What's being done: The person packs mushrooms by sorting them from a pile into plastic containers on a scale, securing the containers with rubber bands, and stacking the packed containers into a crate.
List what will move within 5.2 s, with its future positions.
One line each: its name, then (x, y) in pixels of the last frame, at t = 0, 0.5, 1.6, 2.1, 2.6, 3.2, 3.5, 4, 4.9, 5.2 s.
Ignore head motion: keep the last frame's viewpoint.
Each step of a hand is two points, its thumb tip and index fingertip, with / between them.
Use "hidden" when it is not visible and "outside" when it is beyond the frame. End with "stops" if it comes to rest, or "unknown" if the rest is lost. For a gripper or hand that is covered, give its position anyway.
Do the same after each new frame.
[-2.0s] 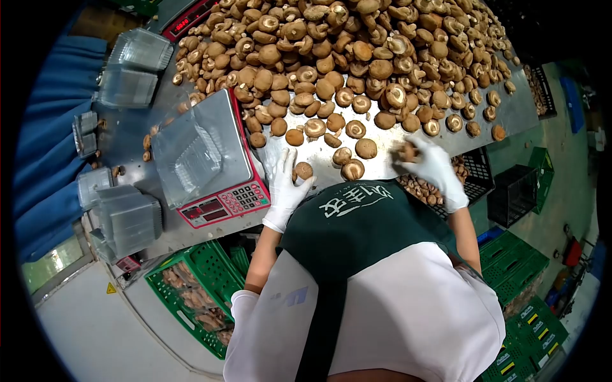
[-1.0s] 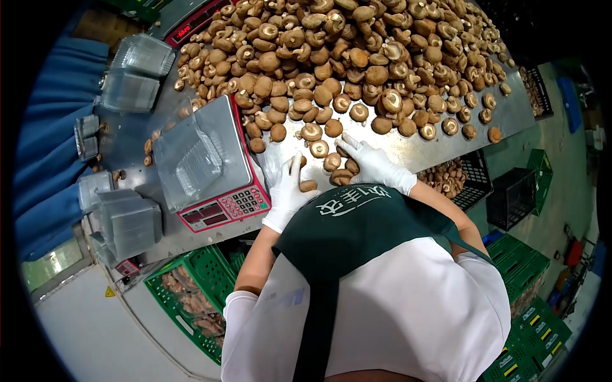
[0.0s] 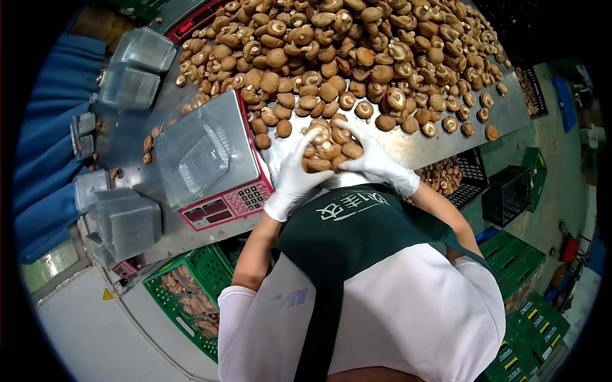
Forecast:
handful of brown mushrooms: (330, 146) (185, 171) (192, 169) stops
handful of brown mushrooms: hidden hidden hidden hidden hidden (310, 133) (307, 139) (301, 146) (154, 196) (153, 193)
left hand: (332, 174)/(317, 132) (195, 182)/(171, 156) (316, 143)/(306, 118) (320, 171)/(319, 167) (354, 133)/(342, 97) (312, 168)/(302, 148) (311, 164)/(288, 130) (306, 156)/(294, 144) (179, 185)/(160, 173) (188, 190)/(155, 172)
right hand: (340, 167)/(336, 122) (193, 178)/(164, 150) (416, 171)/(423, 162) (335, 166)/(332, 154) (378, 123)/(378, 108) (333, 151)/(334, 122) (325, 157)/(325, 116) (324, 154)/(312, 132) (197, 191)/(168, 176) (200, 139)/(198, 131)

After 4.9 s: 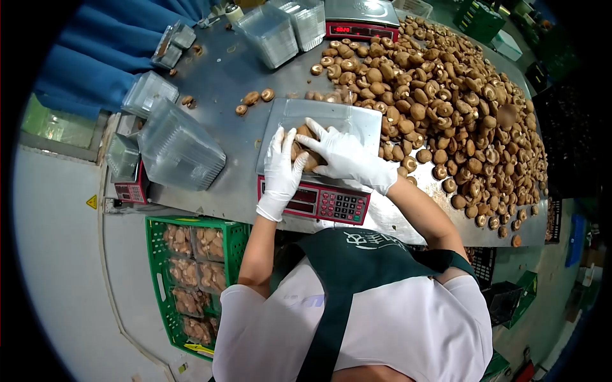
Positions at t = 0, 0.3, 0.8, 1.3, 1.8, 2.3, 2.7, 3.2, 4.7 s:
clear plastic clamshell container: (308, 143) (308, 143) (308, 143) (308, 143) (308, 143) (308, 143) (308, 143) (328, 144) (330, 148)
handful of brown mushrooms: (298, 149) (298, 149) (298, 149) (298, 149) (298, 149) (298, 149) (298, 149) (298, 149) (310, 153)
handful of brown mushrooms: (306, 145) (306, 142) (314, 143) (322, 140) (340, 143) stops
brown mushroom: hidden (332, 135) (340, 136) (377, 132) (467, 250) hidden hidden hidden hidden
brown mushroom: hidden hidden hidden hidden hidden (400, 175) (405, 155) (387, 130) (345, 142)
left hand: (308, 154)/(291, 130) (309, 165)/(291, 126) (320, 162)/(313, 127) (316, 151)/(316, 133) (273, 134)/(274, 125) (268, 149)/(264, 140) (267, 161)/(262, 151) (302, 152)/(289, 135) (297, 171)/(294, 162)
right hand: (319, 171)/(300, 139) (350, 132)/(347, 123) (341, 142)/(348, 127) (385, 135)/(385, 136) (464, 252)/(468, 251) (402, 166)/(407, 148) (402, 165)/(407, 144) (388, 141)/(387, 119) (368, 168)/(371, 166)

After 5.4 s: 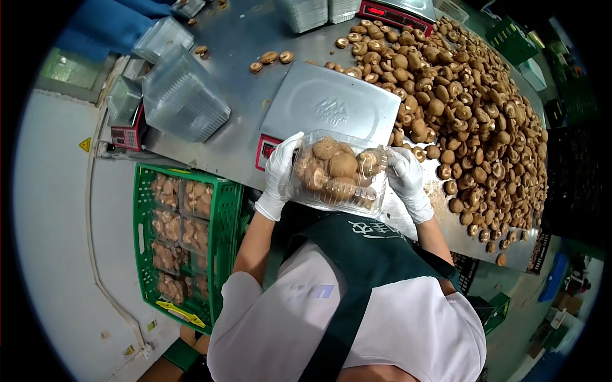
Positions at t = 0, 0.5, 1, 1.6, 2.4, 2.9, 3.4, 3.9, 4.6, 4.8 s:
clear plastic clamshell container: (339, 172) (296, 194) (230, 200) (201, 268) hidden hidden hidden hidden hidden hidden
clear plastic clamshell container: hidden hidden hidden hidden (183, 95) (187, 95) (304, 85) (326, 107) (322, 110) (322, 110)
handful of brown mushrooms: (315, 172) (245, 214) (177, 245) (198, 276) hidden hidden hidden hidden hidden hidden
handful of brown mushrooms: (344, 163) (276, 197) (191, 232) (196, 267) hidden hidden hidden hidden hidden hidden
brown mushroom: (367, 162) (320, 180) hidden hidden hidden hidden hidden hidden hidden hidden
left hand: (308, 161)/(301, 140) (264, 199)/(241, 181) (217, 233)/(204, 203) (189, 273)/(197, 275) (182, 103)/(177, 95) (164, 87)/(159, 91) (318, 106)/(323, 102) (375, 146)/(379, 125) (414, 186)/(422, 164) (427, 171)/(430, 144)
right hand: (391, 164)/(386, 157) (339, 174)/(327, 164) (276, 210)/(276, 196) (271, 227)/(268, 223) (318, 207)/(320, 201) (345, 213)/(346, 210) (370, 215)/(370, 210) (426, 207)/(443, 198) (421, 186)/(428, 172) (439, 169)/(447, 154)

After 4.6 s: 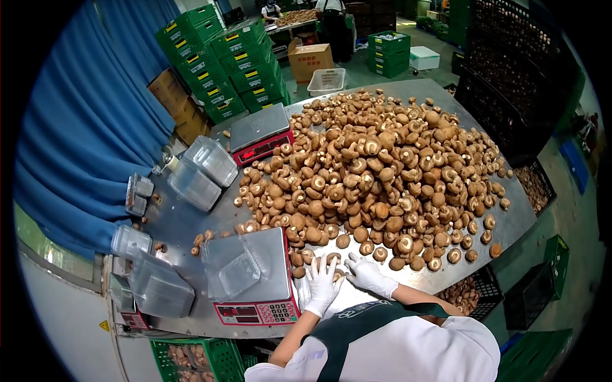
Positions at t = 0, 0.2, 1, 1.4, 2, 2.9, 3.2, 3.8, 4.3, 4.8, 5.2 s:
brown mushroom: hidden hidden hidden hidden hidden (339, 227) (326, 230) (437, 278) hidden hidden hidden
brown mushroom: hidden hidden hidden hidden hidden hidden hidden hidden (323, 250) (432, 273) hidden
left hand: (342, 278)/(335, 259) (339, 263)/(324, 242) (346, 261)/(332, 234) (340, 293)/(333, 273) (343, 267)/(334, 243) (331, 278)/(325, 269) (323, 276)/(311, 263) (351, 274)/(332, 254) (324, 288)/(309, 273) (329, 286)/(315, 269) (332, 280)/(317, 258)
right hand: (347, 275)/(346, 260) (346, 254)/(344, 237) (344, 240)/(343, 234) (358, 282)/(356, 274) (357, 237)/(360, 224) (340, 235)/(335, 222) (326, 235)/(322, 225) (436, 282)/(437, 271) (325, 256)/(323, 254) (429, 281)/(432, 271) (388, 285)/(389, 266)

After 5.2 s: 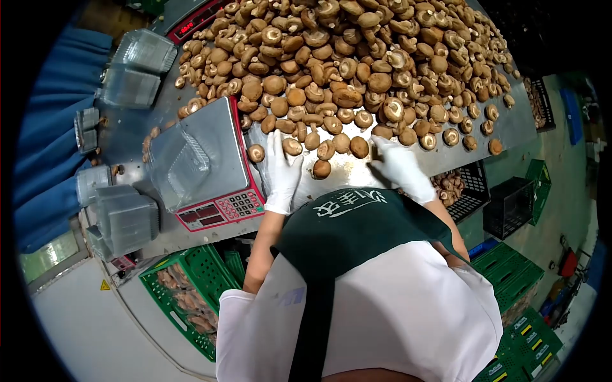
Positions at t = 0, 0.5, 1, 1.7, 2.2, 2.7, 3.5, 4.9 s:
handful of brown mushrooms: (323, 151) (311, 154) (316, 150) (320, 151) (322, 152) (315, 158) stops
left hand: (300, 155)/(277, 129) (304, 167)/(276, 138) (317, 173)/(297, 137) (324, 158)/(304, 128) (317, 139)/(307, 114) (302, 145)/(297, 129) (317, 142)/(310, 128) (297, 150)/(293, 144)
right hand: (372, 162)/(373, 137) (342, 155)/(339, 128) (349, 109)/(350, 86) (328, 143)/(344, 137) (346, 139)/(352, 128) (368, 146)/(366, 139) (329, 130)/(332, 122) (351, 95)/(353, 94)

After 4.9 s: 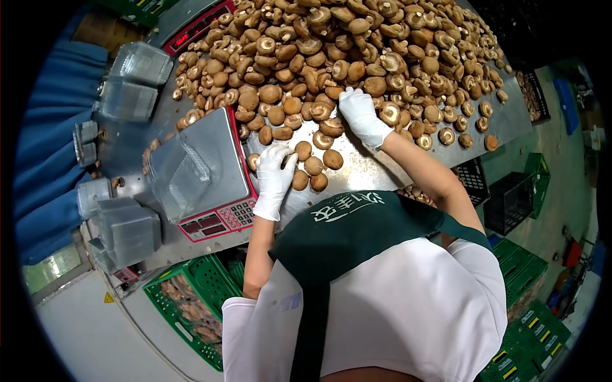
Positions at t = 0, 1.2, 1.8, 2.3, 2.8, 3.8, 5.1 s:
handful of brown mushrooms: (314, 164) (319, 161) (313, 162) (315, 156) (312, 157) (311, 148) (290, 148)
large brown mushroom: hidden hidden (351, 128) (433, 177) hidden hidden hidden
left hand: (296, 157)/(291, 152) (314, 153)/(312, 138) (314, 188)/(285, 151) (316, 167)/(295, 133) (313, 186)/(281, 143) (316, 170)/(294, 128) (296, 175)/(267, 125)
right hand: (346, 101)/(347, 99) (345, 151)/(341, 130) (364, 132)/(356, 129) (440, 187)/(442, 176) (341, 179)/(338, 134) (317, 171)/(315, 131) (295, 169)/(290, 130)

